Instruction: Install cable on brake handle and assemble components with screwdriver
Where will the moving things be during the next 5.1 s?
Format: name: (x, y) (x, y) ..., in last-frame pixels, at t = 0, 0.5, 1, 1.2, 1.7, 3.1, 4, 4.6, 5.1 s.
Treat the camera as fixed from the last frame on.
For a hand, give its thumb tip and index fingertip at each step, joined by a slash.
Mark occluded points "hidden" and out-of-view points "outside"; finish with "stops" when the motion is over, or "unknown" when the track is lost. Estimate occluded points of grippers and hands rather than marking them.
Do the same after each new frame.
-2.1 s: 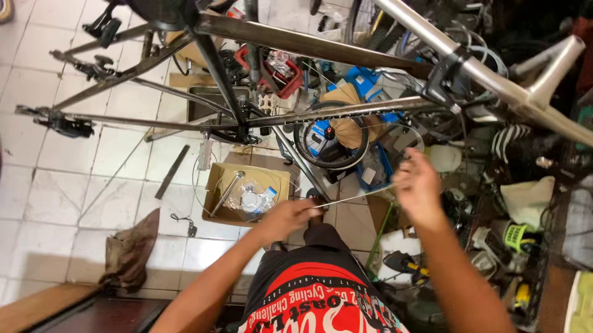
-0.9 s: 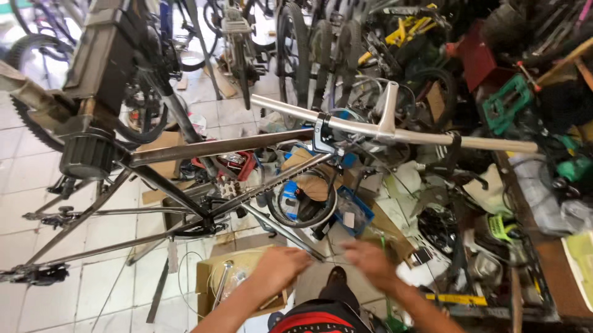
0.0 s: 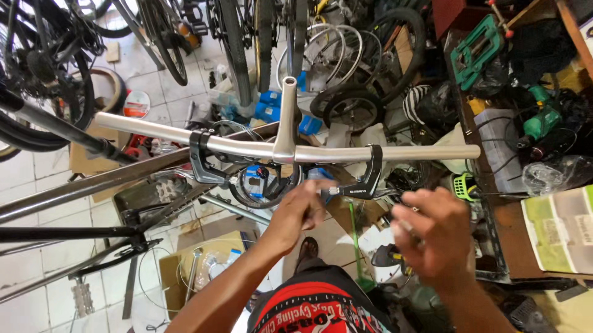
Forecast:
silver handlebar with black brake levers: (284, 153) (284, 153) (284, 153) (284, 153) (290, 140) (287, 151) (283, 144) (288, 155) (288, 155)
thin steel brake cable: (357, 196) (351, 194) (361, 184) (344, 186) (340, 185) (371, 188) (358, 196) (335, 201) (332, 204)
left hand: (311, 183)/(318, 220) (337, 185)/(340, 190) (335, 176)/(348, 195) (335, 175)/(344, 191) (333, 180)/(341, 187) (400, 184)/(413, 156) (410, 174)/(433, 136) (353, 201)/(361, 194) (329, 200)/(332, 186)
right hand: (395, 223)/(398, 208) (394, 194)/(389, 183) (395, 191)/(393, 180) (392, 187)/(404, 162) (415, 169)/(413, 133) (372, 206)/(371, 191) (349, 204)/(340, 195) (323, 195)/(318, 179) (336, 215)/(334, 216)

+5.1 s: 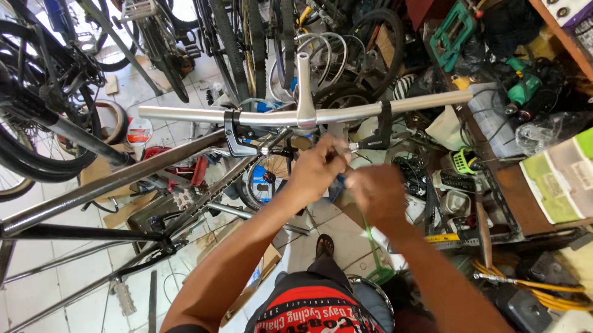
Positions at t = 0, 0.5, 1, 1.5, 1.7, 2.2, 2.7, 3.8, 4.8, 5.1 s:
thin steel brake cable: (347, 166) (345, 147) (345, 145) (343, 145) (342, 151) (342, 157) (346, 152) stops
left hand: (345, 159)/(346, 149) (346, 150)/(346, 143) (348, 149)/(346, 147) (345, 148)/(345, 148) (341, 154)/(343, 153) (348, 164)/(352, 165) (347, 150)/(348, 149) (343, 155)/(348, 160) (337, 155)/(346, 149) (337, 149)/(344, 143)
right hand: (352, 178)/(350, 180) (365, 145)/(370, 135) (360, 144)/(363, 141) (357, 145)/(358, 141) (363, 149)/(362, 138) (364, 150)/(361, 140) (357, 149)/(362, 143) (360, 147)/(359, 142) stops

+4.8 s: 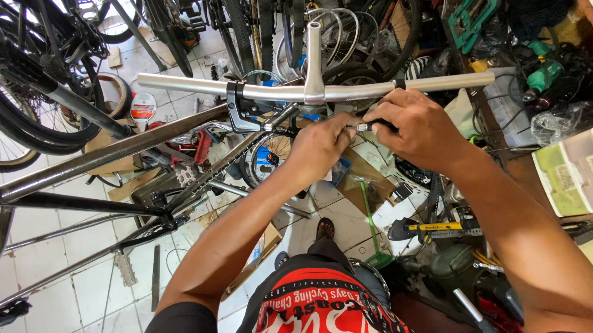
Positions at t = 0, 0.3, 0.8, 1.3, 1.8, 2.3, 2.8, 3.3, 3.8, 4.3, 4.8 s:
silver handlebar with black brake levers: (315, 93) (314, 92) (314, 94) (313, 94) (317, 95) (322, 93) (326, 93) (335, 91) stops
thin steel brake cable: (351, 128) (352, 129) (352, 129) (353, 130) (362, 127) (375, 125) (351, 148) (345, 168) (357, 142) stops
thin steel brake cable: hidden hidden hidden hidden hidden hidden hidden hidden hidden (227, 231) (244, 215)
left hand: (347, 131)/(356, 125) (347, 126)/(355, 119) (347, 125)/(355, 118) (345, 125)/(352, 121) (359, 128)/(360, 123) (366, 128)/(358, 123) (306, 164)/(317, 164) (287, 230)/(290, 231) (271, 281)/(272, 286) (297, 302)/(296, 305) (245, 311)/(244, 314)
right hand: (372, 124)/(370, 119) (371, 127)/(369, 116) (368, 122)/(372, 118) (363, 126)/(366, 111) (381, 113)/(373, 110) (384, 114)/(375, 103) (387, 116)/(382, 107) (324, 178)/(320, 166) (301, 227)/(296, 227) (270, 247)/(271, 245) (260, 212)/(262, 207)

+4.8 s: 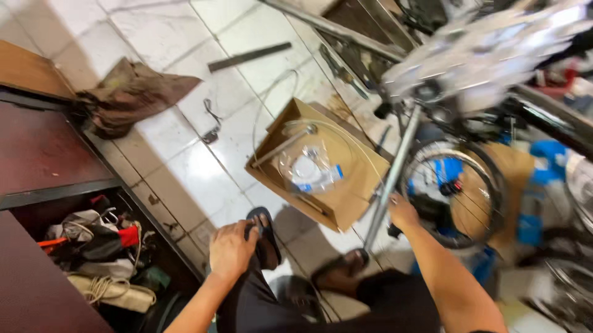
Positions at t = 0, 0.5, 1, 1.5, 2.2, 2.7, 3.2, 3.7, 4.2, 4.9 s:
thin steel brake cable: (378, 176) (365, 210) (437, 322) outside hidden hidden hidden hidden hidden hidden
left hand: (255, 230)/(249, 225) (272, 212)/(271, 203) outside outside unknown
right hand: (387, 199)/(389, 196) (363, 199)/(356, 194) (445, 322)/(426, 313) outside unknown

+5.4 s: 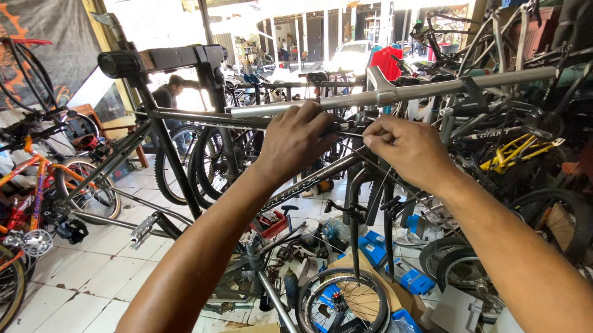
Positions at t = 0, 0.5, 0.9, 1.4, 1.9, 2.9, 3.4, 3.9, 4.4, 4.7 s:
silver handlebar with black brake levers: (386, 95) (383, 97) (382, 93) (383, 96) (383, 95) (380, 95) (380, 96) (380, 96) (372, 97) (371, 97)
thin steel brake cable: (357, 139) (347, 137) (349, 139) (352, 140) (352, 144) (352, 143) (350, 144) (350, 144) (343, 146) (341, 145)
left hand: (334, 137)/(331, 120) (331, 135)/(332, 118) (330, 134)/(330, 117) (333, 133)/(335, 117) (330, 135)/(329, 117) (325, 128)/(334, 119) (326, 129)/(333, 119) (323, 128)/(325, 113) (304, 120)/(311, 115) (304, 122)/(312, 114)
right hand: (371, 136)/(368, 136) (341, 129)/(346, 133) (342, 121)/(340, 120) (350, 121)/(349, 133) (344, 127)/(341, 122) (344, 125)/(343, 128) (348, 122)/(345, 128) (346, 123)/(343, 128) (333, 129)/(330, 124) (326, 126)/(325, 126)

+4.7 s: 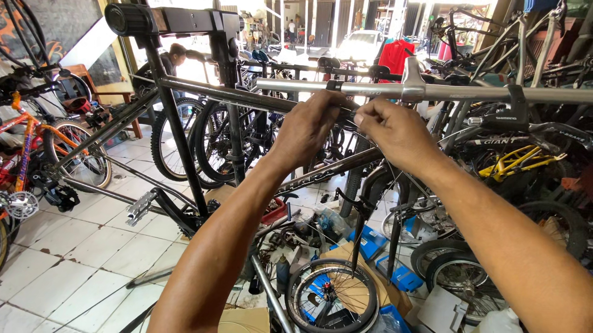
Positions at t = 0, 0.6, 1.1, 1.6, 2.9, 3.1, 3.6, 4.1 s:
silver handlebar with black brake levers: (413, 92) (413, 93) (414, 92) (415, 93) (423, 91) stops
thin steel brake cable: (372, 142) (370, 138) (369, 137) (368, 135) (383, 143) (380, 143) (383, 145) (387, 147)
left hand: (336, 112)/(346, 104) (344, 114)/(356, 108) (344, 113)/(358, 111) (346, 114)/(360, 111) (368, 124)/(372, 108) (369, 125)/(372, 109) (371, 124)/(376, 113) (378, 122)/(376, 114)
right hand: (360, 119)/(357, 119) (364, 121)/(363, 111) (366, 117)/(362, 116) (374, 132)/(376, 133) (391, 120)/(388, 119) (390, 120)/(383, 116) (394, 122)/(390, 120) (396, 120)/(390, 120)

